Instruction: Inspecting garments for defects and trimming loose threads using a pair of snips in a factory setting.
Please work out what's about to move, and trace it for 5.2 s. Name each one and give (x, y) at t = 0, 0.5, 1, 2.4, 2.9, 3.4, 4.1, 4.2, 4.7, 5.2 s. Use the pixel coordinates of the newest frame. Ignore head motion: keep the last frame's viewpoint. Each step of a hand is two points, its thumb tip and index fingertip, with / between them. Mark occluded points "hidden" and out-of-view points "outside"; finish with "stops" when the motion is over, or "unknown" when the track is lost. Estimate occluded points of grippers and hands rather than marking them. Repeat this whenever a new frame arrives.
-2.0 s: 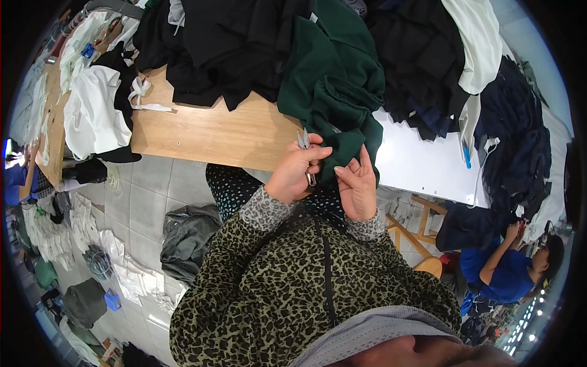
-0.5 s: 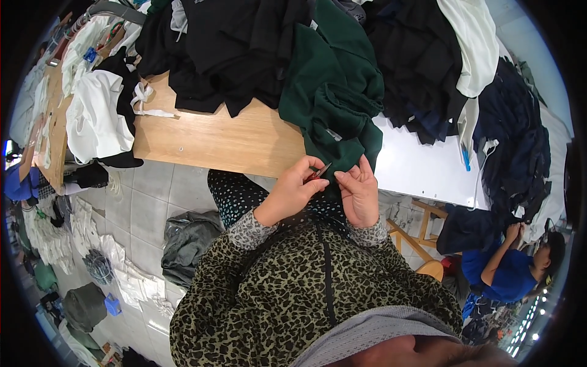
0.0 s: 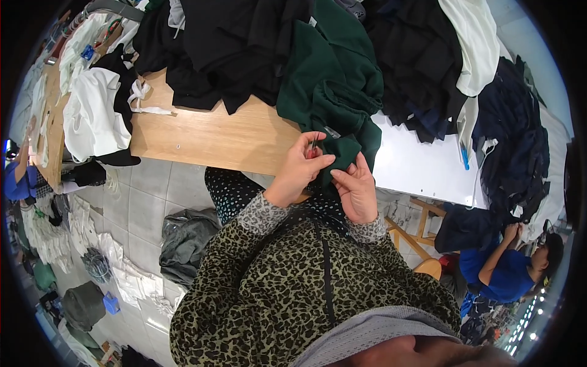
thread snips with red handle: (314, 147) (311, 142) (301, 150) (323, 198) (321, 198) (325, 198) (302, 167) (299, 162) stops
left hand: (332, 155)/(325, 136) (333, 147)/(325, 133) (327, 151)/(313, 132) (320, 194)/(328, 178) (317, 193)/(326, 178) (321, 195)/(330, 180) (319, 159)/(322, 154) (311, 153)/(317, 151) stops
right hand: (336, 171)/(345, 143) (341, 170)/(348, 143) (349, 162)/(347, 145) (358, 161)/(362, 147) (359, 163)/(362, 147) (358, 159)/(367, 140) (345, 144)/(347, 123) (344, 141)/(343, 133) (345, 131)/(348, 134) (344, 133)/(347, 135)

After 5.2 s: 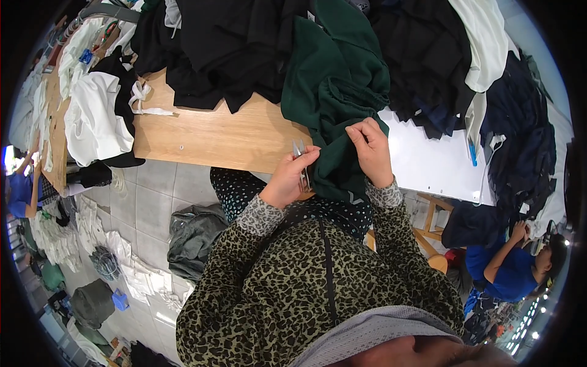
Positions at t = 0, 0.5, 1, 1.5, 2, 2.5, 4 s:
left hand: (314, 151)/(320, 150) (304, 148)/(311, 147) (312, 149)/(313, 153) (314, 148)/(311, 155) (314, 149)/(321, 151) (316, 152)/(321, 153) (322, 161)/(316, 144)
right hand: (349, 130)/(352, 132) (335, 150)/(333, 147) (327, 152)/(321, 157) (331, 155)/(333, 165) (333, 152)/(329, 163) (334, 156)/(336, 168) (354, 150)/(338, 150)

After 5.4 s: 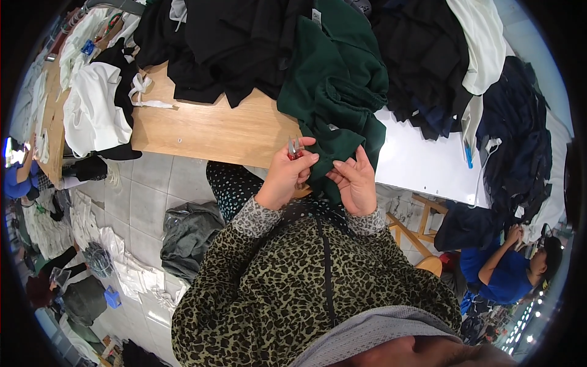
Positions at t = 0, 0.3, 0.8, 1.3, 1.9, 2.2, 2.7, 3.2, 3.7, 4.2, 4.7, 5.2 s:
dark green garment: (335, 94) (333, 93) (332, 95) (332, 95) (332, 95) (331, 94) (332, 104) (325, 110) (321, 103) (324, 100) (343, 121) (314, 122)
thread snips with red handle: (294, 151) (295, 144) (296, 139) (296, 140) (292, 155) (297, 159) (249, 155) (196, 115) (189, 118) (181, 122) (173, 126) hidden
left hand: (316, 155)/(313, 142) (313, 153)/(316, 142) (316, 149)/(319, 136) (316, 152)/(318, 139) (307, 154)/(309, 145) (313, 160)/(312, 157) (264, 153)/(264, 147) (204, 105)/(210, 109) (272, 135)/(280, 118) (247, 125)/(250, 115) (187, 117)/(182, 114) (270, 134)/(261, 114)
right hand: (339, 161)/(345, 139) (340, 162)/(334, 148) (363, 150)/(344, 142) (360, 150)/(342, 142) (360, 154)/(344, 148) (350, 157)/(338, 157) (353, 162)/(352, 153) (392, 100)/(387, 101) (383, 96)/(393, 93) (377, 115)/(378, 102) (419, 119)/(408, 99) (357, 114)/(353, 103)

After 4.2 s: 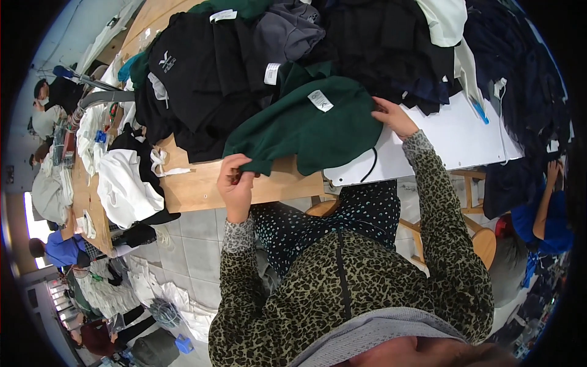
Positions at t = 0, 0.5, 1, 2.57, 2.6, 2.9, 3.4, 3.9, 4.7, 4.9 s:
dark green garment: (312, 121) (324, 139) (313, 144) (336, 153) (336, 153) (333, 154) (334, 171) (334, 174) stops
thread snips with red handle: (198, 183) (192, 189) hidden hidden hidden (288, 148) (271, 166) (271, 169) (267, 157) (270, 154)
left hand: (251, 170)/(249, 162) (200, 179)/(196, 178) (279, 168)/(264, 153) (327, 157)/(330, 151) (318, 151)/(321, 148) (301, 148)/(305, 147) (293, 166)/(281, 154) (292, 170)/(279, 156) (287, 162)/(275, 148) (289, 158)/(278, 145)
right hand: (371, 112)/(370, 99) (391, 107)/(375, 91) (347, 122)/(343, 112) (369, 160)/(369, 148) (372, 159)/(375, 145) (372, 168)/(373, 143) (401, 142)/(395, 144) (406, 154)/(397, 152) (396, 166)/(383, 163) (380, 168)/(369, 165)

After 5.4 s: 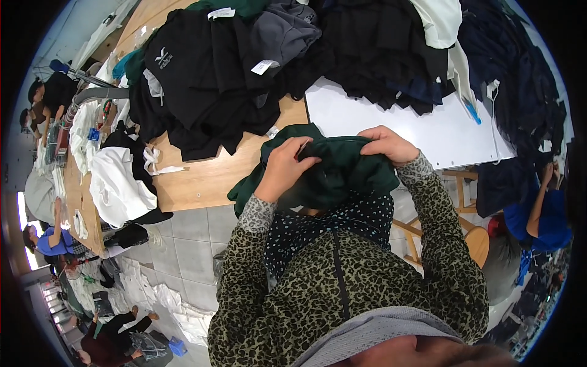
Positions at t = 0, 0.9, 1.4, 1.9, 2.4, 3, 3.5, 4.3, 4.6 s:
thread snips with red handle: (302, 150) (306, 155) (308, 158) (308, 159) (307, 160) (305, 158) (299, 153) (322, 158) (321, 156)
left hand: (317, 160)/(310, 141) (333, 159)/(333, 137) (322, 163)/(315, 143) (322, 161)/(318, 150) (329, 166)/(325, 149) (325, 161)/(321, 149) (324, 160)/(320, 147) (328, 155)/(325, 149) (326, 156)/(321, 153)
right hand: (363, 152)/(351, 150) (358, 156)/(343, 152) (379, 160)/(364, 151) (332, 164)/(335, 166) (334, 165)/(333, 169) (329, 158)/(327, 156) (335, 162)/(330, 160) (332, 162)/(327, 154) (330, 164)/(327, 155)

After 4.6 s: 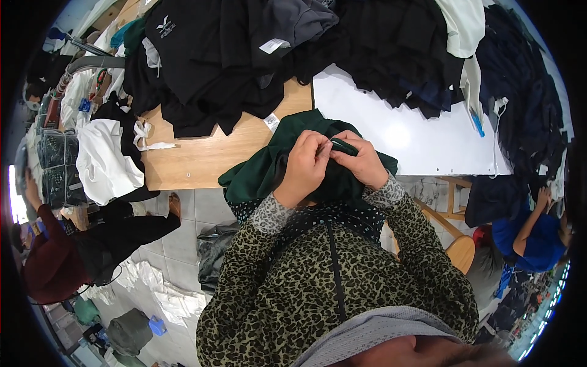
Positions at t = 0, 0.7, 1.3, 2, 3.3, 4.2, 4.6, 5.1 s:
thread snips with red handle: (324, 147) (308, 150) (311, 155) (315, 161) (315, 161) (322, 159) (302, 146) (323, 160)
left hand: (329, 147)/(324, 144) (322, 152)/(311, 133) (327, 148)/(325, 151) (328, 168)/(316, 146) (329, 158)/(327, 150) (330, 158)/(326, 149) (314, 147)/(307, 138) (333, 164)/(319, 153)

